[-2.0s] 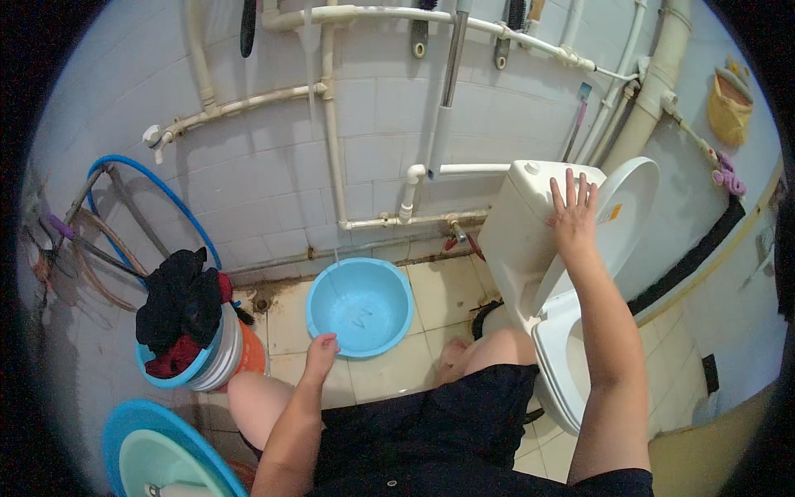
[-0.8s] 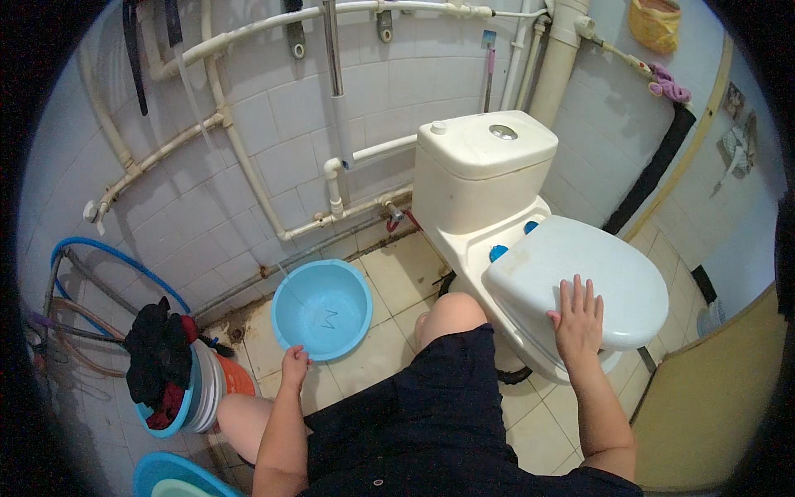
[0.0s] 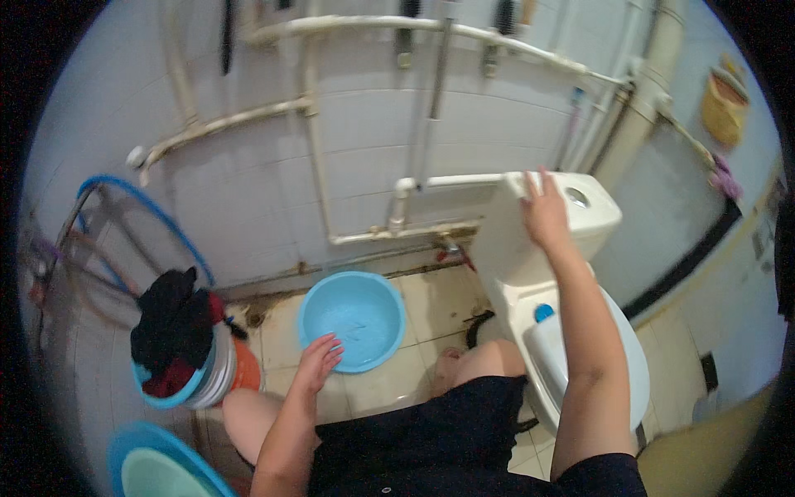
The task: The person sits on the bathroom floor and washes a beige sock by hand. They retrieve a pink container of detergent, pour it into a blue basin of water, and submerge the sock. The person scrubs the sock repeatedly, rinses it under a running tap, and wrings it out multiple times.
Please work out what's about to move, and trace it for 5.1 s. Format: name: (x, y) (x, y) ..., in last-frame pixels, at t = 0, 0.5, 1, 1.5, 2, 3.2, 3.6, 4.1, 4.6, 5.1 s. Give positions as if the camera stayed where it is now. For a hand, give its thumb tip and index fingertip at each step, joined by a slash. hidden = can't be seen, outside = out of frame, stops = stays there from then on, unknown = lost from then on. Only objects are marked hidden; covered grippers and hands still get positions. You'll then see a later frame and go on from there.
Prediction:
small white cap: (484, 202) (438, 227) (432, 326) (602, 336) (664, 336) hidden hidden hidden hidden hidden
left hand: (331, 341)/(334, 335) (324, 338)/(330, 331) (420, 328)/(427, 317) (598, 344)/(601, 330) (661, 313)/(667, 298) (346, 366)/(341, 372) (324, 371)/(318, 372) (226, 357)/(231, 348) unknown
right hand: (527, 202)/(528, 173) (450, 237)/(443, 217) (437, 338)/(436, 313) (597, 351)/(610, 333) (641, 374)/(650, 365) (366, 316)/(365, 302) (354, 306)/(353, 294) (229, 370)/(211, 354) unknown

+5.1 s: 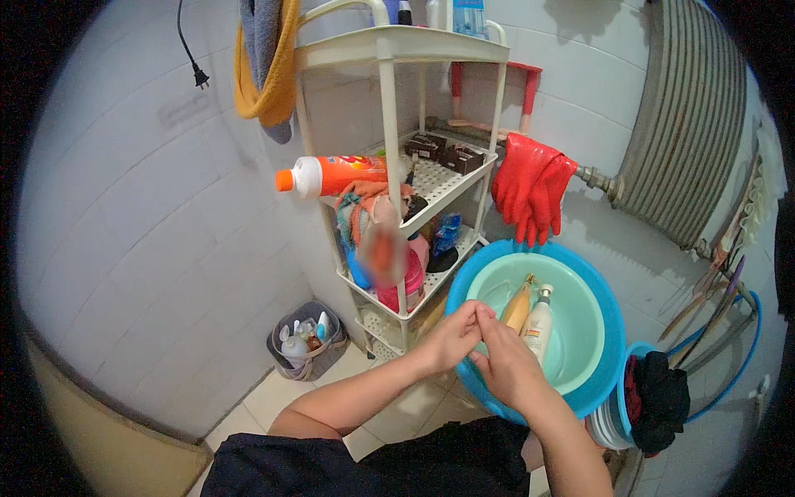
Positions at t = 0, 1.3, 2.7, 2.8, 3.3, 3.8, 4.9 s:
pink detergent jar: (400, 281) (371, 287) (608, 473) (611, 483) outside outside hidden
pink jar lid: (397, 263) (359, 266) (641, 457) (647, 470) outside outside hidden
left hand: (486, 324)/(492, 316) (377, 288)/(349, 244) (632, 479)/(660, 451) (636, 488)/(663, 461) outside/(638, 492) outside unknown
right hand: (474, 357)/(484, 310) (474, 377)/(475, 347) (598, 484)/(640, 466) (604, 493)/(639, 476) outside outside unknown

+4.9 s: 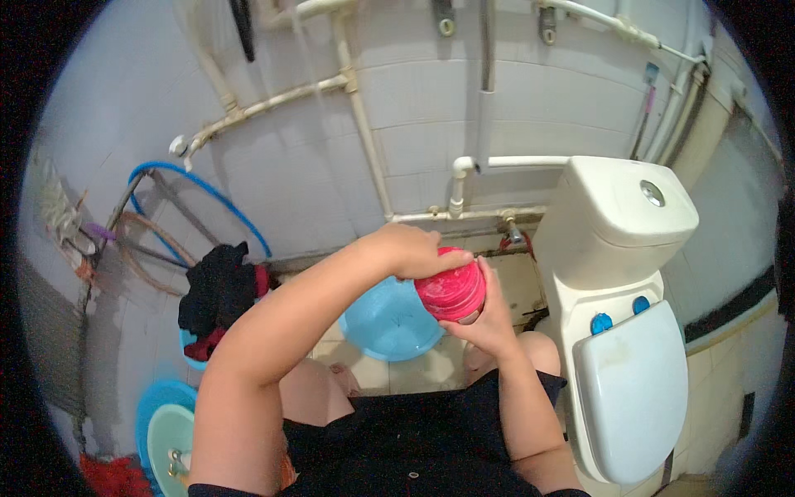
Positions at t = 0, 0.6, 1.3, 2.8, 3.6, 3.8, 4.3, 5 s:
pink detergent jar: (452, 296) (556, 252) (642, 207) (626, 355) stops
pink jar lid: (448, 278) (572, 224) (664, 182) (632, 197) stops
left hand: (465, 281)/(438, 236) (581, 256)/(551, 195) (668, 208)/(660, 148) (584, 337)/(602, 316) (386, 377)/(390, 372) (391, 389)/(395, 384) (401, 390)/(404, 385) (398, 362)/(399, 353)
right hand: (443, 324)/(479, 258) (539, 283)/(597, 223) (630, 221)/(678, 190) (604, 376)/(654, 353) (526, 371)/(528, 370) (543, 374)/(543, 374) (493, 413)/(490, 409) (417, 326)/(416, 310)

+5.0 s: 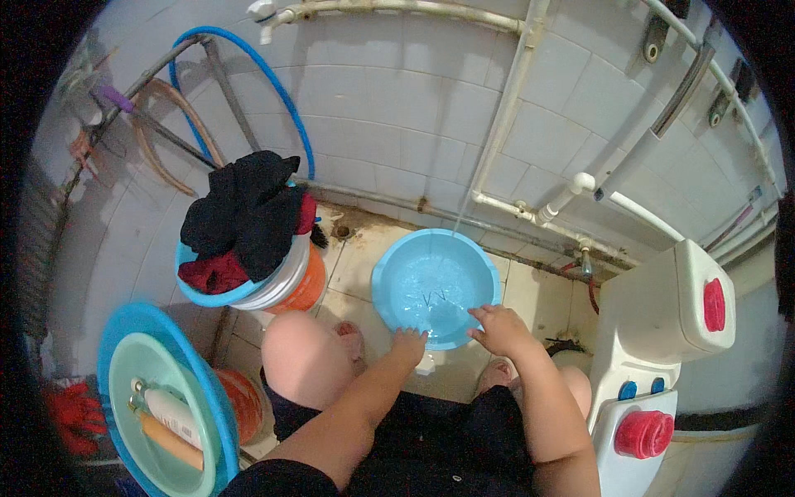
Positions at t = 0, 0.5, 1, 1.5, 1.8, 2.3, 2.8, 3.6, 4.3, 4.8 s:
black garment: (241, 214) (241, 214) (241, 214) (237, 212) (203, 214) stops
beige sock-like garment: hidden hidden hidden hidden (262, 193) (277, 169) (262, 179) (422, 201) (435, 294) (422, 309)
left hand: (419, 345)/(421, 335) (407, 350)/(405, 350) (377, 261)/(379, 236) (240, 226)/(240, 208) (187, 221)/(188, 210) (285, 194)/(288, 176) (236, 174)/(236, 169) (395, 127)/(403, 119) (414, 323)/(425, 305) (420, 339)/(422, 321)
right hand: (472, 328)/(475, 309) (475, 323)/(479, 304) (457, 323)/(459, 302) (453, 319)/(454, 298) (451, 319)/(452, 299) (452, 323)/(452, 303) (454, 317)/(454, 298) (476, 309)/(482, 291) (488, 319)/(494, 302) (491, 336)/(498, 314)

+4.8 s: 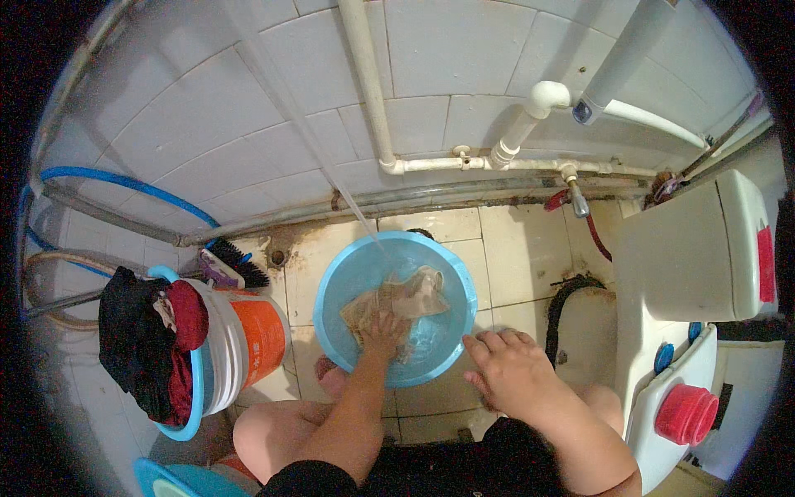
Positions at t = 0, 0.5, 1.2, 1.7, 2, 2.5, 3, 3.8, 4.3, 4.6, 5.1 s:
beige sock-like garment: (395, 307) (398, 309) (394, 302) (399, 316) (395, 333) (403, 321) (400, 318) (389, 317) (375, 336) (359, 347) (355, 350)
left hand: (406, 341)/(402, 319) (380, 290)/(365, 275) (390, 300)/(382, 288) (413, 327)/(407, 303) (386, 316)/(379, 311) (399, 317)/(390, 302) (384, 317)/(379, 309) (389, 330)/(381, 320) (340, 308)/(362, 304) (283, 315)/(323, 294) (324, 280)/(371, 276)
right hand: (470, 373)/(472, 338) (463, 369)/(464, 335) (460, 379)/(459, 344) (468, 376)/(464, 344) (458, 381)/(452, 349) (460, 380)/(457, 348) (459, 381)/(455, 349) (452, 379)/(450, 347) (421, 298)/(426, 281) (429, 297)/(378, 307) (342, 364)/(344, 345)

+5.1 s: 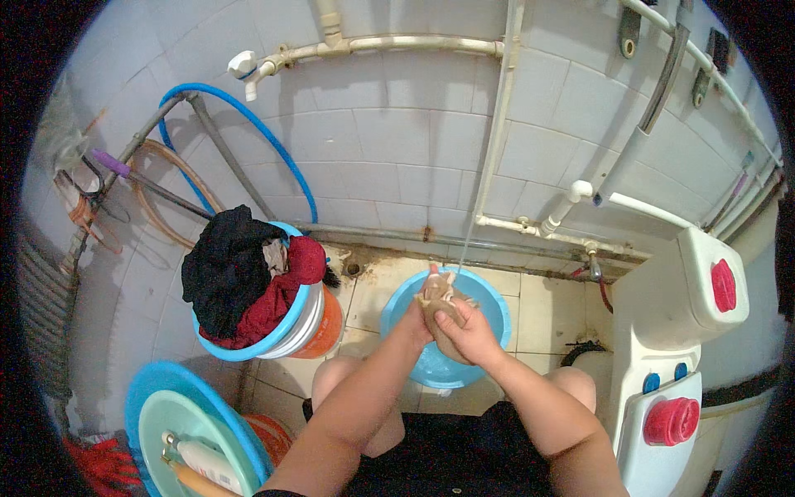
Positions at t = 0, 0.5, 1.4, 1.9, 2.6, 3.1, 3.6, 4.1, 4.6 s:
beige sock-like garment: (443, 312) (465, 303) (485, 274) (450, 286) (467, 292) (468, 271) (455, 270) (474, 261) (463, 246)
left hand: (431, 266)/(457, 276) (440, 274)/(459, 272) (417, 270)/(426, 280) (456, 243)/(475, 249) (453, 256)/(468, 258) (432, 231)/(452, 240) (457, 224)/(467, 239) (445, 230)/(456, 232) (452, 237)/(449, 223)
right hand: (439, 312)/(437, 307) (473, 267)/(468, 278) (497, 271)/(503, 246) (434, 330)/(438, 314) (476, 255)/(476, 255) (477, 269)/(479, 247) (457, 290)/(463, 273) (491, 234)/(479, 238) (487, 255)/(488, 231)

